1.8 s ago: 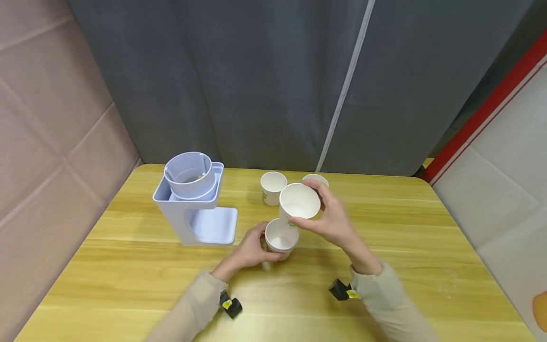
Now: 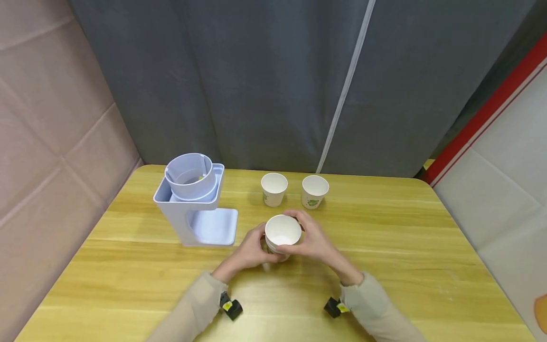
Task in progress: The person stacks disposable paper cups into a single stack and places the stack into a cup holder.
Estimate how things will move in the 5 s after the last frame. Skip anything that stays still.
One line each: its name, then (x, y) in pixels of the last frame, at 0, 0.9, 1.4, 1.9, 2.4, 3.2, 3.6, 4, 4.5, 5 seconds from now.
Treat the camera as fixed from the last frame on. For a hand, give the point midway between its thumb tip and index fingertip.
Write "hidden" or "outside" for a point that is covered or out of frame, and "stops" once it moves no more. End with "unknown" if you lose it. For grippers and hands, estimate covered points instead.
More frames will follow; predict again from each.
right hand: (280, 232) (280, 236) (285, 232) (305, 221) (320, 219) (333, 203) (333, 196) (328, 189) (320, 184) (316, 184)

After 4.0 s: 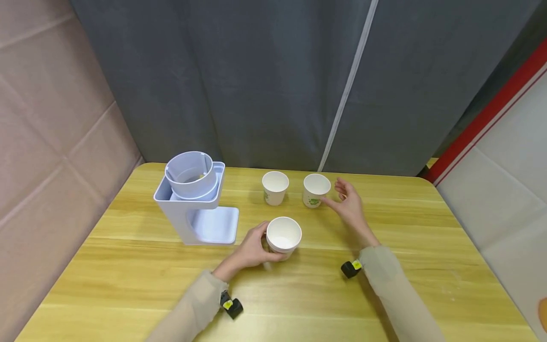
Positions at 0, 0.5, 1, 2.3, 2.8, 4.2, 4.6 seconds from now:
white paper cup: (316, 190) (316, 190) (316, 189) (324, 192) (323, 198) (289, 219) (286, 224)
right hand: (330, 188) (321, 183) (317, 183) (324, 187) (324, 193) (287, 216) (283, 223)

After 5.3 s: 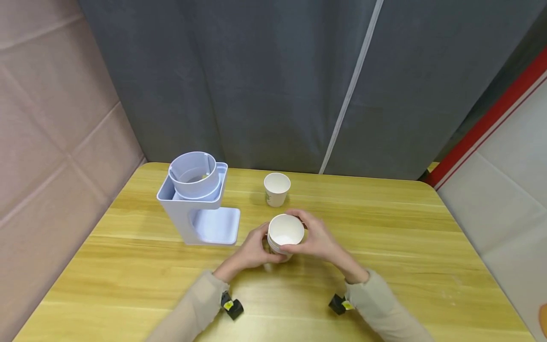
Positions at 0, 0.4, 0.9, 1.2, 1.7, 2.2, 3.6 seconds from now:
right hand: (283, 233) (282, 234) (282, 234) (288, 222) (300, 206) (301, 192) (280, 181)

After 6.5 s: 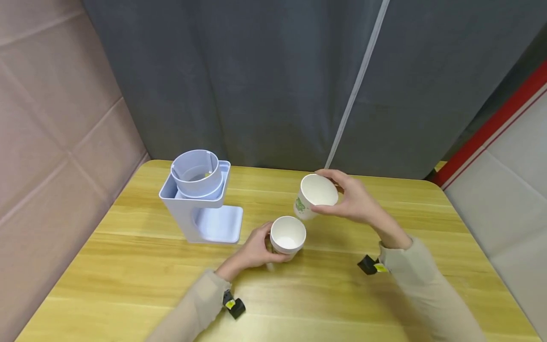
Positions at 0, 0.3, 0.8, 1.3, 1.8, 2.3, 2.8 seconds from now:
white paper cup: (315, 196) (303, 204) (294, 217) (290, 226) (288, 232) stops
right hand: (315, 193) (303, 203) (291, 215) (286, 225) (284, 231) stops

